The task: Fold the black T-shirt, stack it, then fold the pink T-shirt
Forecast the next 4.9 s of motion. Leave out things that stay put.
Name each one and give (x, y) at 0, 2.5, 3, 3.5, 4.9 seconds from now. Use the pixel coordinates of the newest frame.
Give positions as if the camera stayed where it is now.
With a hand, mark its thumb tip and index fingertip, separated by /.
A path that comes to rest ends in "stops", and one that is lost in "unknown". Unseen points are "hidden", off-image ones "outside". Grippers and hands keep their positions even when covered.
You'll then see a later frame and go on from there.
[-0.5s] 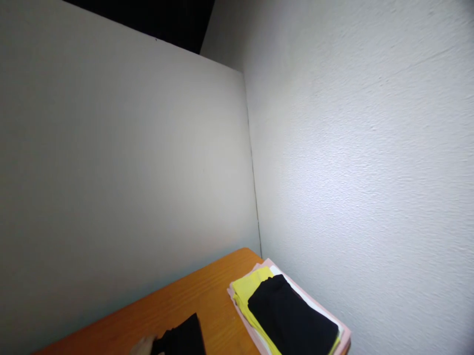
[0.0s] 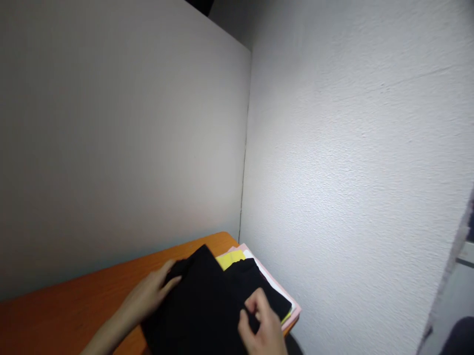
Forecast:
black T-shirt: (199, 311) (257, 290) (244, 285) (137, 303) outside
pink T-shirt: (290, 316) (223, 339) (190, 292) outside outside
folded black shorts: (256, 281) (232, 307) (213, 288) (55, 335) outside
folded yellow garment: (231, 259) (212, 298) (191, 289) outside outside
folded white garment: (273, 283) (261, 273) (248, 264) (152, 260) outside
left hand: (177, 279)/(178, 267) (231, 275)/(236, 288) unknown

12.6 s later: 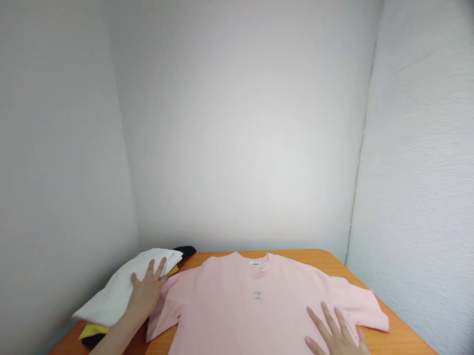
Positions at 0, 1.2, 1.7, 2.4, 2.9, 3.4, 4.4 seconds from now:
pink T-shirt: (258, 320) (258, 320) (258, 320) (258, 320) (272, 336) (277, 352) (271, 332)
left hand: (152, 291)/(168, 277) (242, 275)/(240, 263) (255, 276)/(250, 263) (256, 276)/(250, 262) (269, 292)/(265, 275) (232, 318)/(224, 297) (229, 301)/(220, 283)

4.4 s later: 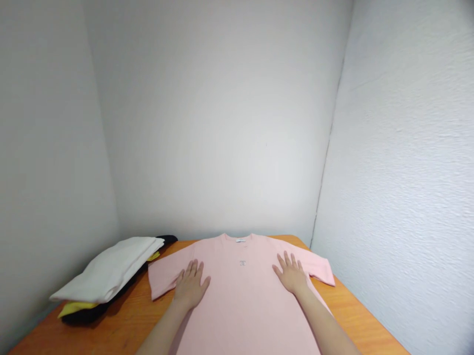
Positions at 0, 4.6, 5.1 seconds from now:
pink T-shirt: (243, 301) hidden (222, 310)

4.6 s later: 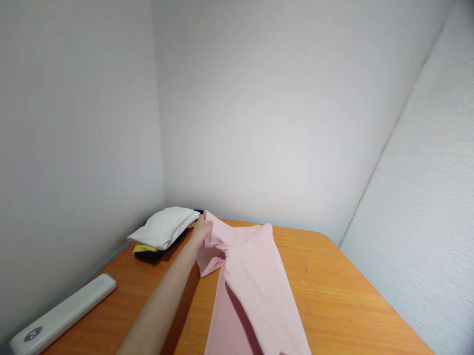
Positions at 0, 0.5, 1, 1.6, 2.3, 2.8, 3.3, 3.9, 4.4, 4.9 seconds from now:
pink T-shirt: hidden (246, 281) (238, 268) (238, 273) (250, 285) (259, 282) (261, 279) (248, 283) stops

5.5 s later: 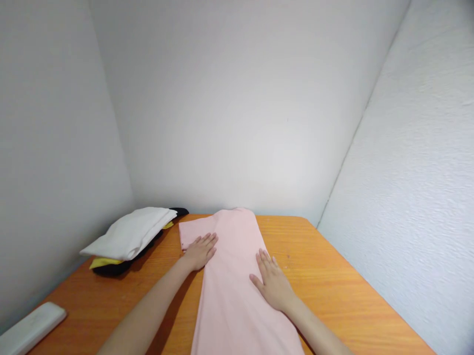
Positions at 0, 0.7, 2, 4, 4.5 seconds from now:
pink T-shirt: (237, 281) (237, 281) (243, 347) (231, 291) (231, 291)
left hand: (215, 249)/(219, 239) (224, 300)/(225, 277) outside unknown
right hand: (252, 276)/(258, 255) (282, 324)/(276, 304) outside (245, 308)/(241, 274) (239, 238)/(246, 228)

